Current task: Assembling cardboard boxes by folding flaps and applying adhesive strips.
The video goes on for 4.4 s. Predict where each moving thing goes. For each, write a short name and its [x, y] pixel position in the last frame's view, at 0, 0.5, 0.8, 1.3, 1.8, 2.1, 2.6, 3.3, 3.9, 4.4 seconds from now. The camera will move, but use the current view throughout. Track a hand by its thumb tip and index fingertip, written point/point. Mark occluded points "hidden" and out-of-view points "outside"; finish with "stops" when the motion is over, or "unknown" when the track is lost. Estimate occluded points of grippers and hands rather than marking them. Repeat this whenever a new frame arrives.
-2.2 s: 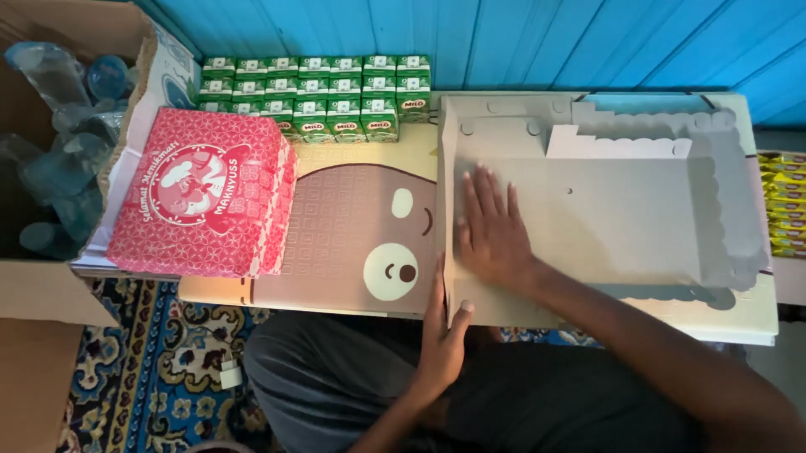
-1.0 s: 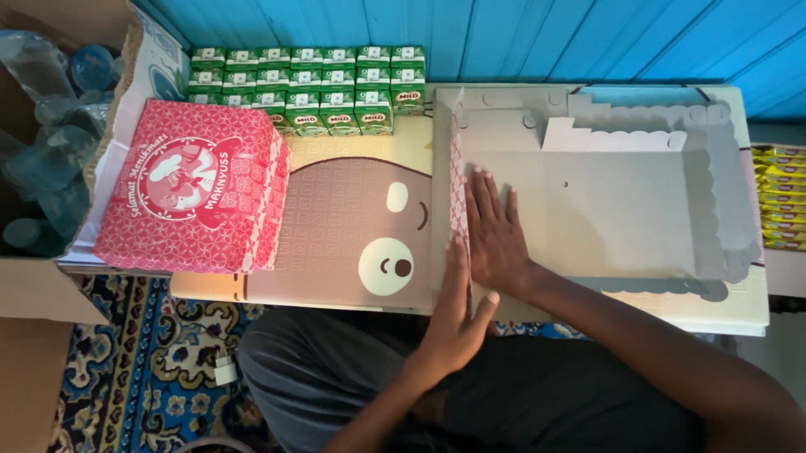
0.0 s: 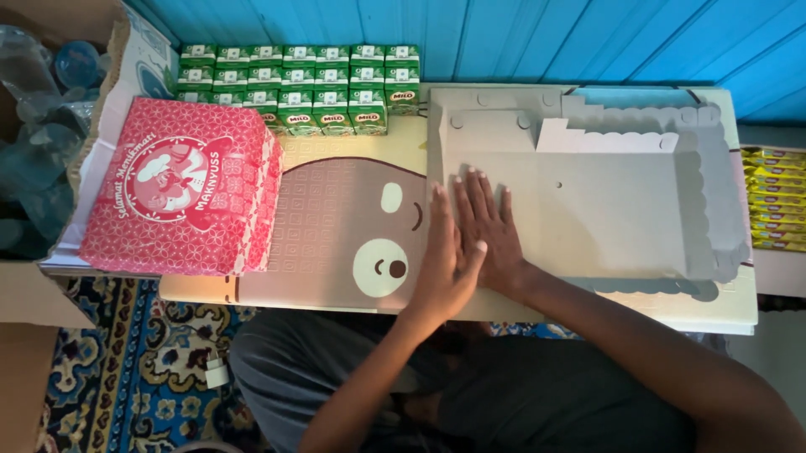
left hand: [484, 244]/[441, 188] [492, 245]/[462, 185] [494, 246]/[468, 185] [497, 248]/[472, 187] [501, 249]/[475, 188] [501, 251]/[476, 192] [502, 251]/[478, 190] [462, 235]/[434, 185] [446, 194]/[432, 135] [468, 203]/[461, 132]
right hand: [450, 232]/[456, 180] [457, 237]/[455, 186] [460, 237]/[457, 189] [461, 238]/[459, 191] [464, 240]/[461, 191] [465, 241]/[459, 194] [466, 239]/[459, 195] [451, 225]/[460, 175] [450, 199]/[454, 150] [455, 206]/[453, 152]

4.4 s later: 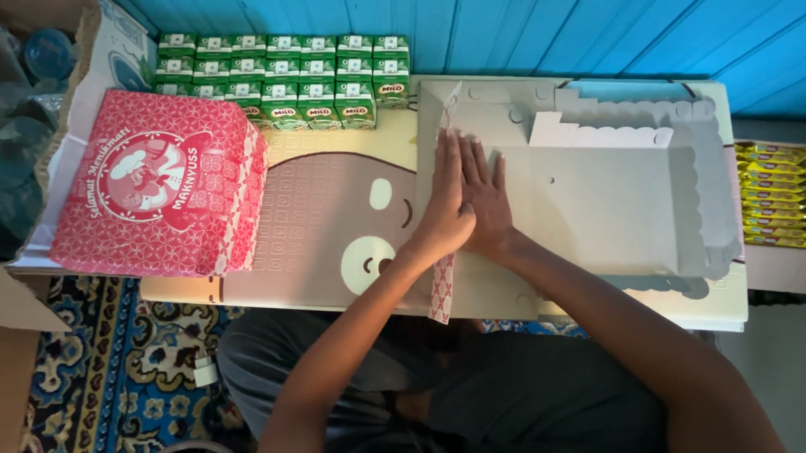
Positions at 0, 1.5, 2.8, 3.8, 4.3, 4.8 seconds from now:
left hand: [461, 202]/[454, 129] [469, 165]/[437, 108] [500, 182]/[476, 128] [483, 311]/[460, 247] [458, 347]/[440, 291] [419, 311]/[403, 263]

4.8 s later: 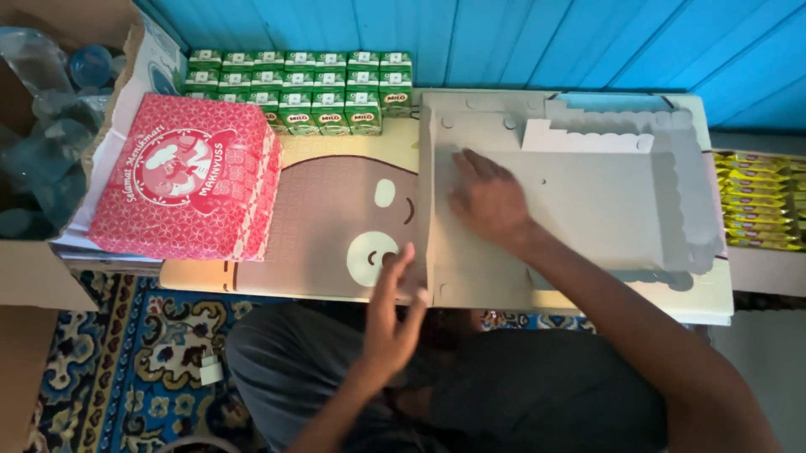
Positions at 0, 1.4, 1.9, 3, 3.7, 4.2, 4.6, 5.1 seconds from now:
cardboard box blank with pink patterned outside: [553, 201] [541, 196] [512, 194] [488, 193] [497, 193] stops
left hand: [427, 294]/[411, 251] [397, 209]/[416, 198] [440, 280]/[448, 268] [441, 307]/[443, 291] [432, 306]/[446, 284] [435, 300]/[444, 287] [432, 299]/[441, 285] [411, 301]/[423, 288]
right hand: [457, 197]/[460, 154] [674, 198]/[677, 200] [640, 111]/[640, 105] [547, 295]/[543, 271] [517, 332]/[505, 300] [514, 315]/[500, 300] [519, 310]/[503, 295] [531, 333]/[517, 301]

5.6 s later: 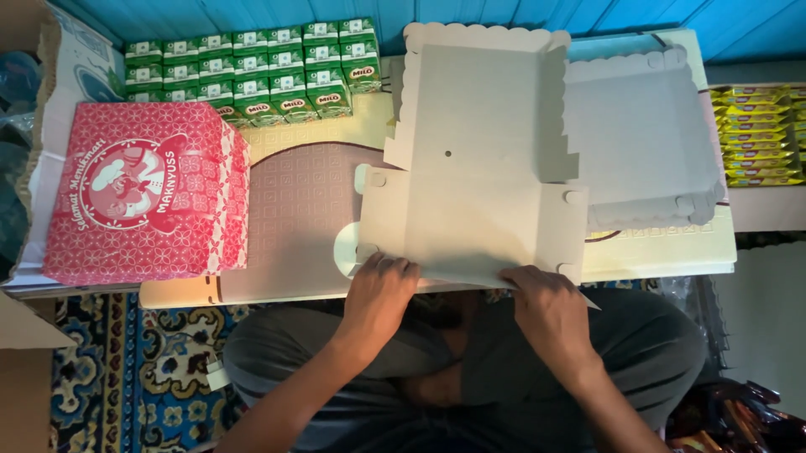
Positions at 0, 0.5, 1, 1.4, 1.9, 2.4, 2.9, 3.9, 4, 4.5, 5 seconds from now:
left hand: [401, 279]/[408, 272] [417, 284]/[426, 278] [416, 282]/[427, 277] [410, 285]/[419, 282] [403, 279]/[408, 280] [401, 278]/[408, 280] [397, 277]/[406, 276] [421, 285]/[426, 281] [421, 283]/[425, 283] stops
right hand: [520, 287]/[505, 275] [510, 289]/[498, 278] [500, 287]/[487, 275] [512, 289]/[500, 278] [517, 284]/[513, 274] [524, 287]/[517, 271] [522, 285]/[515, 271] [508, 294]/[500, 278] [504, 293]/[494, 277] [501, 285]/[494, 274] [491, 294]/[492, 275]

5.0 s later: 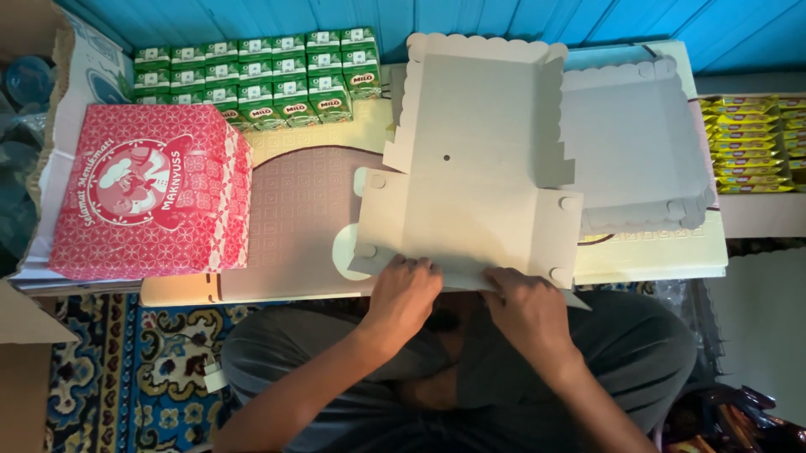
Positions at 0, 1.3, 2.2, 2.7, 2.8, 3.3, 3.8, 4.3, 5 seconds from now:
left hand: [422, 279]/[424, 287] [420, 276]/[422, 283] [404, 292]/[415, 283] [400, 278]/[409, 280] [401, 279]/[408, 281] [396, 280]/[408, 277] [399, 275]/[406, 278] [405, 283]/[411, 284] [416, 281]/[423, 282]
right hand: [489, 295]/[489, 277] [504, 293]/[502, 278] [530, 304]/[516, 282] [515, 289]/[514, 277] [516, 293]/[516, 281] [524, 295]/[513, 281] [518, 287]/[512, 277] [522, 292]/[513, 280] [507, 290]/[503, 279]

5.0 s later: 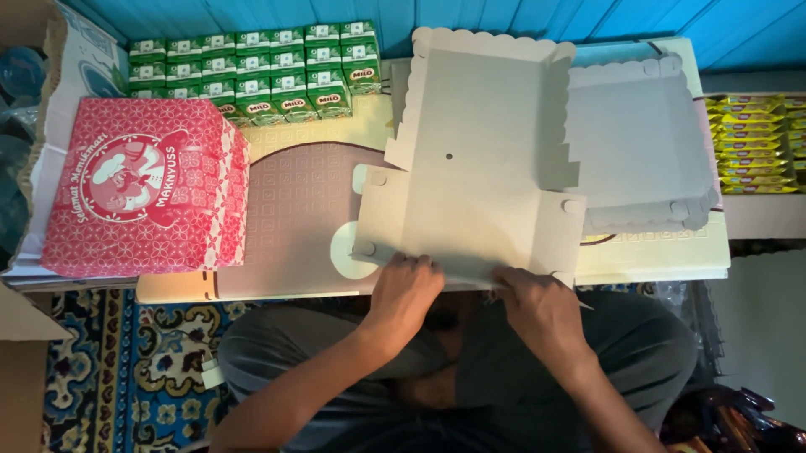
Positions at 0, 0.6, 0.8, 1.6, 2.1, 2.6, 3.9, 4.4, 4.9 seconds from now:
cardboard box blank with pink patterned outside: [476, 169] [477, 172] [476, 173] [476, 179] [469, 185] [466, 186] [462, 190] [462, 182] [464, 175]
left hand: [414, 279]/[421, 280] [416, 277]/[431, 272] [415, 276]/[427, 273] [387, 268]/[339, 200] [389, 271]/[359, 211] [385, 277]/[353, 215] [389, 272]/[351, 209] [379, 269]/[350, 209] [380, 269]/[350, 206]
right hand: [506, 289]/[501, 278] [503, 281]/[502, 266] [503, 282]/[501, 266] [515, 290]/[510, 274] [434, 298]/[441, 275] [437, 276]/[441, 256] [507, 303]/[513, 278] [514, 304]/[519, 287] [513, 291]/[520, 282]

